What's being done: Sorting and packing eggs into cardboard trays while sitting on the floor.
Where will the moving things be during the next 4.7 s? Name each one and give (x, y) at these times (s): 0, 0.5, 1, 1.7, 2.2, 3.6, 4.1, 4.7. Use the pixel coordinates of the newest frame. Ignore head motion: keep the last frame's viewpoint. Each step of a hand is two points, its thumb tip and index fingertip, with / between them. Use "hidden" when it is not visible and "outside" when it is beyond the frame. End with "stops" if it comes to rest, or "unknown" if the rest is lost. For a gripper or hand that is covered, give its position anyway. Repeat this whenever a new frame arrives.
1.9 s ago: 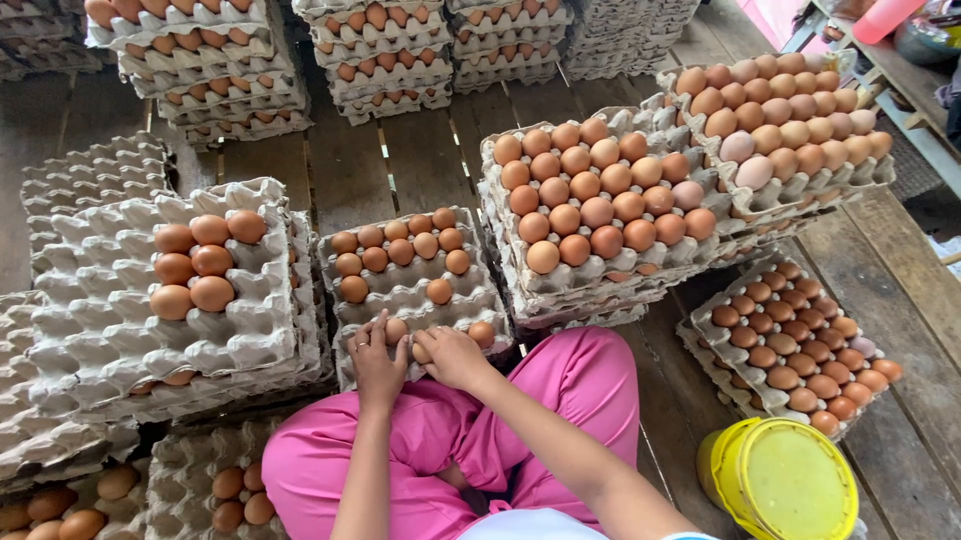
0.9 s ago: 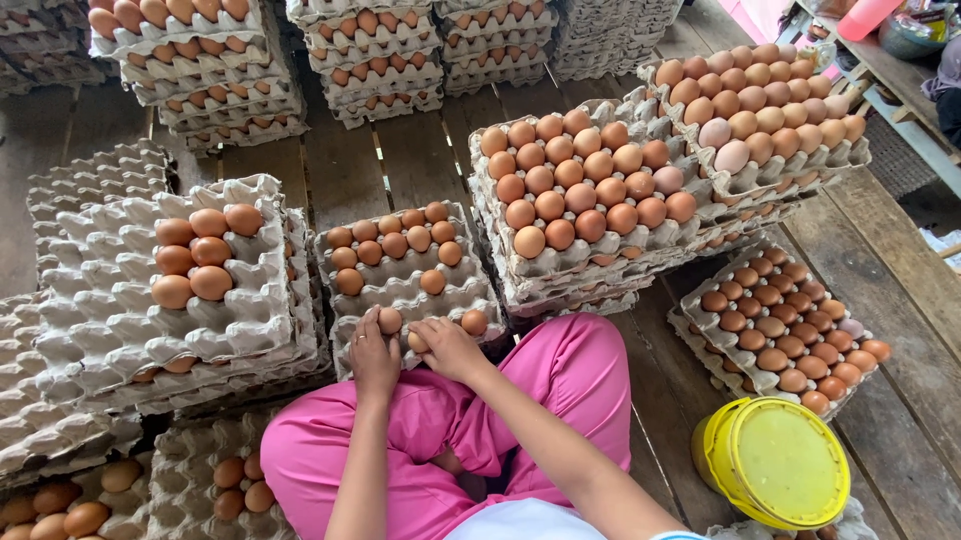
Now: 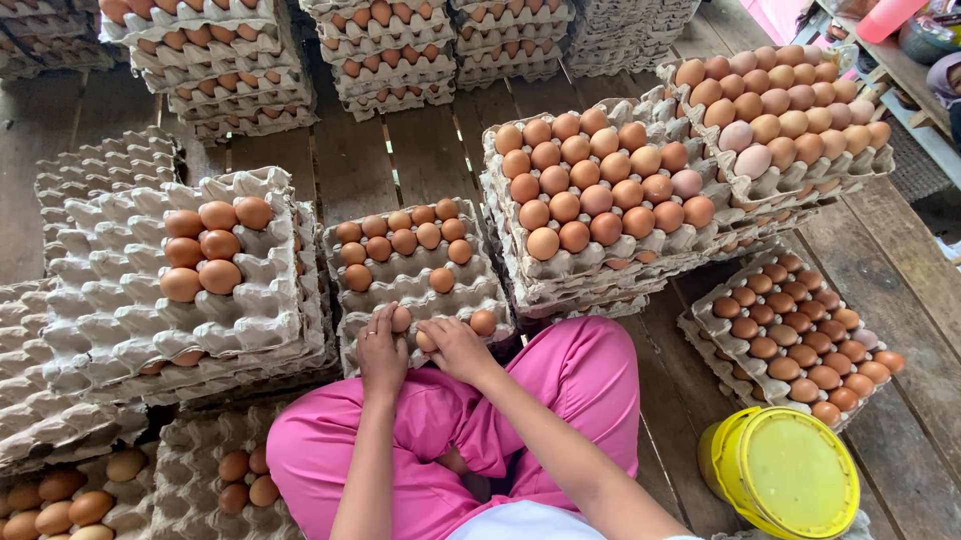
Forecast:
cream egg: (426, 341) (428, 339) (466, 311) (488, 293) (524, 266) (659, 125) stops
right hand: (430, 357)/(419, 326) (428, 357)/(420, 326) (448, 323)/(460, 296) (497, 291)/(497, 275) (509, 287)/(533, 250) (665, 125)/(664, 108) (458, 313)/(457, 299) (461, 328)/(475, 301)

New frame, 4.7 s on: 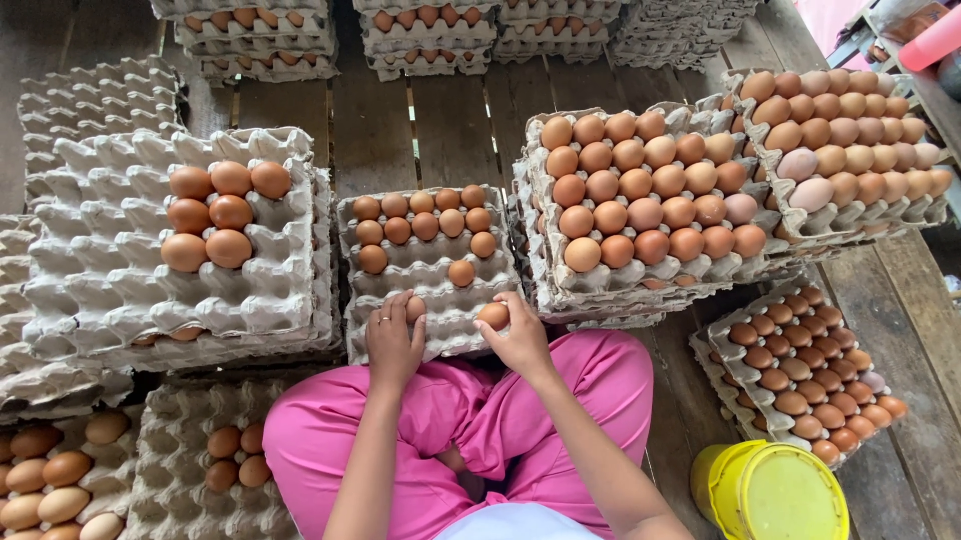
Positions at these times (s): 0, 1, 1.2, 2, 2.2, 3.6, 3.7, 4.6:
brown egg: (494, 315) (689, 109) (681, 114) stops
brown egg: (425, 226) (425, 226) (425, 226) (425, 226) (423, 226) (703, 152) (727, 128) (704, 114)
right hand: (476, 328)/(494, 301) (680, 117)/(701, 99) (675, 127)/(691, 104) (436, 246)/(432, 215) (431, 235)/(420, 213) (701, 155)/(718, 131) (713, 127)/(745, 105) (701, 133)/(707, 107)

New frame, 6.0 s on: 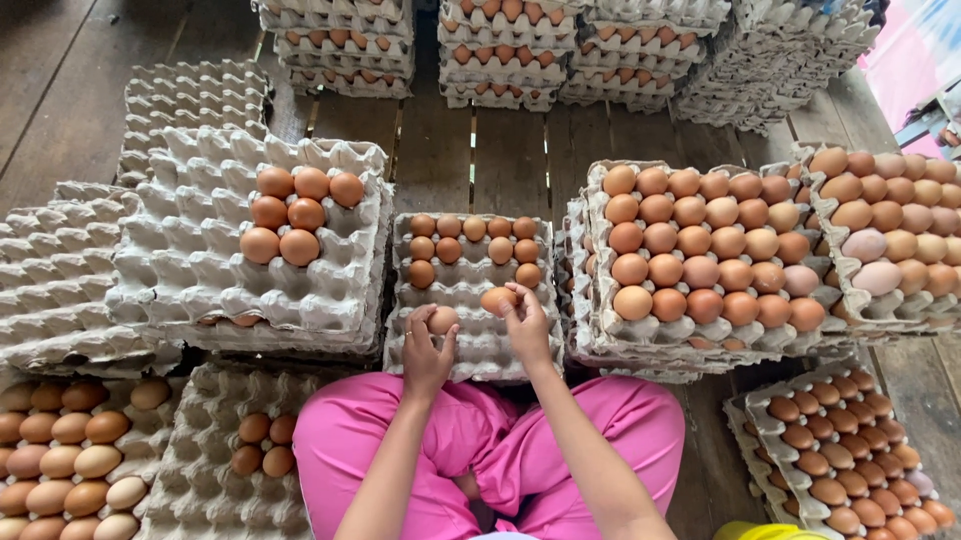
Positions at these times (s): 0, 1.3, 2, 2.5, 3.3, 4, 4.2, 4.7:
brown egg: (499, 300) (472, 321) (474, 322) (477, 329) (475, 327) (474, 313) stops
cardboard egg tray: (63, 282) (63, 282) (63, 282) (63, 282) (10, 261) (155, 195) (337, 212) (625, 191)
left hand: (459, 327)/(434, 307) (455, 336)/(452, 311) (451, 345)/(435, 317) (45, 368)/(42, 380) (30, 291)/(46, 287) (254, 345)/(218, 323) (386, 377)/(362, 349) (570, 340)/(558, 301)
right hand: (501, 298)/(506, 283) (475, 342)/(473, 310) (480, 349)/(474, 313) (477, 355)/(473, 320) (466, 351)/(463, 316) (466, 349)/(478, 308) (528, 360)/(507, 303) (685, 335)/(701, 318)

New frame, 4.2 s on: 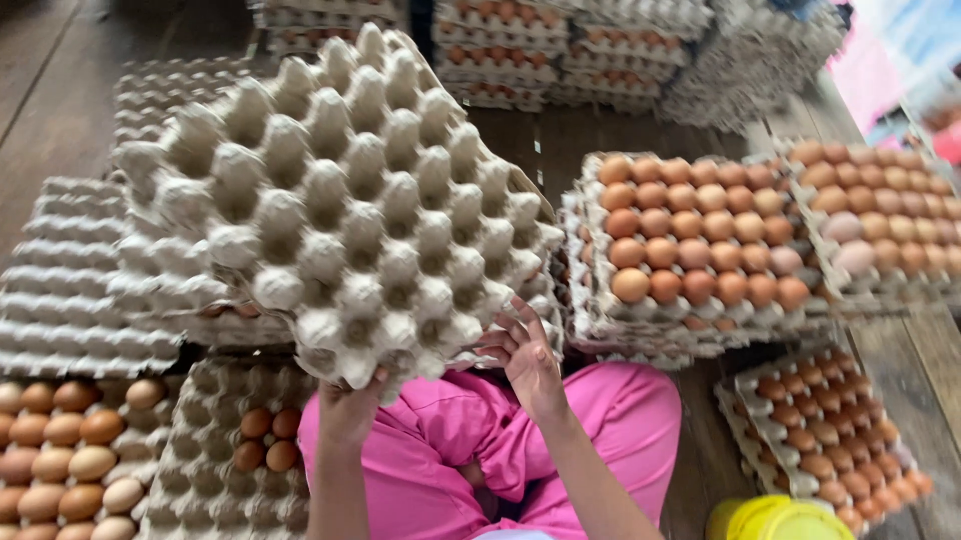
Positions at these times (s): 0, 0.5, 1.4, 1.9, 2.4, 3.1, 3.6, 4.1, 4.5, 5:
cardboard egg tray: (345, 210) (627, 189) (710, 214) stops
brown egg: (422, 266) (422, 266) (422, 266) (422, 266) (422, 266) (420, 261) (473, 308) (517, 289) (656, 252) (698, 244)
reddish-brown egg: (448, 242) (448, 242) (448, 242) (448, 242) (448, 242) (478, 259) (533, 303) (672, 276) (739, 246) (727, 245)
left hand: (396, 372)/(373, 344) (577, 333)/(564, 296) (637, 282)/(589, 236) (427, 285)/(398, 265) (419, 280)/(402, 261) (436, 261)/(413, 259) (469, 286)/(475, 282) (526, 291)/(508, 272) (685, 268)/(650, 236) (705, 265)/(711, 227)
right hand: (541, 349)/(516, 297) (685, 328)/(699, 311) (767, 301)/(759, 313) (586, 309)/(590, 301) (458, 250)/(453, 236) (473, 263)/(482, 240) (555, 289)/(536, 278) (683, 279)/(688, 254) (718, 256)/(756, 235) (716, 258)/(740, 229)

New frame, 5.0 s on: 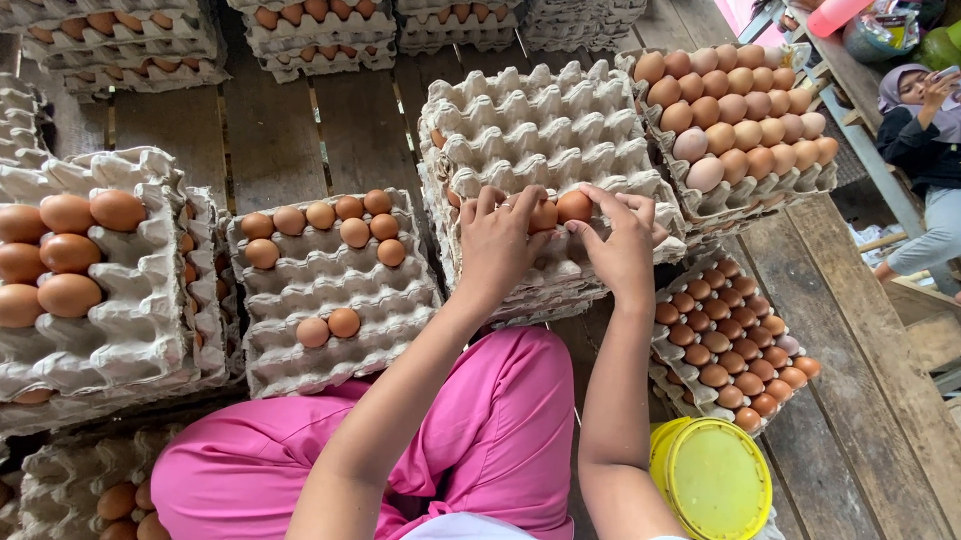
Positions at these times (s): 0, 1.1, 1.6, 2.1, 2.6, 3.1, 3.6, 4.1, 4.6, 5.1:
pale pinkish egg: (312, 332) (318, 327) (312, 339) (342, 349) (370, 336) (552, 257) (553, 257) (560, 259) stops
brown egg: (344, 322) (340, 323) (372, 329) (401, 343) (441, 341) (595, 242) (587, 246) (596, 257) stops
left hand: (550, 238)/(543, 196) (328, 348)/(310, 313) (289, 355)/(287, 323) (293, 367)/(321, 319) (378, 357)/(364, 308) (561, 289)/(554, 241) (559, 279)/(562, 245) (559, 292)/(555, 247) (374, 345)/(325, 300) (364, 369)/(330, 330)
right hand: (562, 226)/(581, 189) (345, 351)/(318, 310) (381, 329)/(362, 311) (414, 355)/(390, 314) (456, 362)/(440, 310) (574, 262)/(617, 237) (572, 264)/(604, 246) (582, 278)/(620, 251) (343, 289)/(340, 267) (275, 252)/(260, 229)

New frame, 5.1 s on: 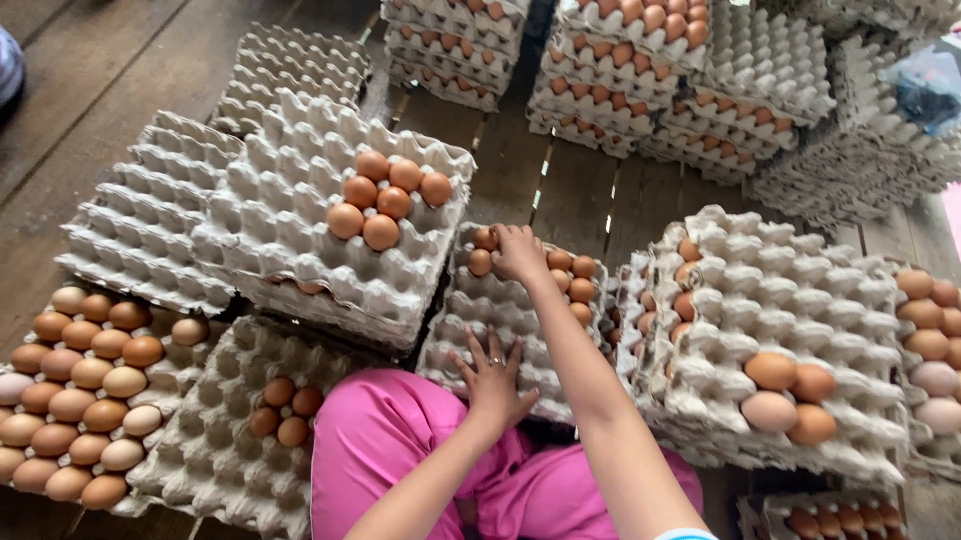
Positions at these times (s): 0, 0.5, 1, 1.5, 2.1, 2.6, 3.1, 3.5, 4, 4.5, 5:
brown egg: (485, 237) (485, 237) (533, 282) (567, 328) (438, 281) (312, 200) stops
brown egg: (580, 314) (580, 314) (580, 314) (580, 314) (580, 314) (581, 311) (583, 308) (587, 319) (622, 349) (884, 378) (870, 379)
left hand: (534, 395)/(517, 344) (535, 395)/(516, 341) (541, 395)/(522, 344) (566, 364)/(544, 308) (448, 294)/(436, 273) (330, 207)/(296, 198) (359, 227)/(334, 202) (571, 346)/(589, 297) (597, 358)/(612, 319) (527, 349)/(520, 310) (525, 352)/(519, 311)
right hand: (495, 255)/(493, 232) (476, 237)/(491, 221) (536, 303)/(548, 263) (575, 329)/(578, 316) (542, 322)/(533, 315) (577, 317)/(593, 304) (573, 311)/(594, 301) (574, 337)/(597, 306) (611, 357)/(644, 337) (863, 379)/(916, 374) (862, 393)/(897, 368)

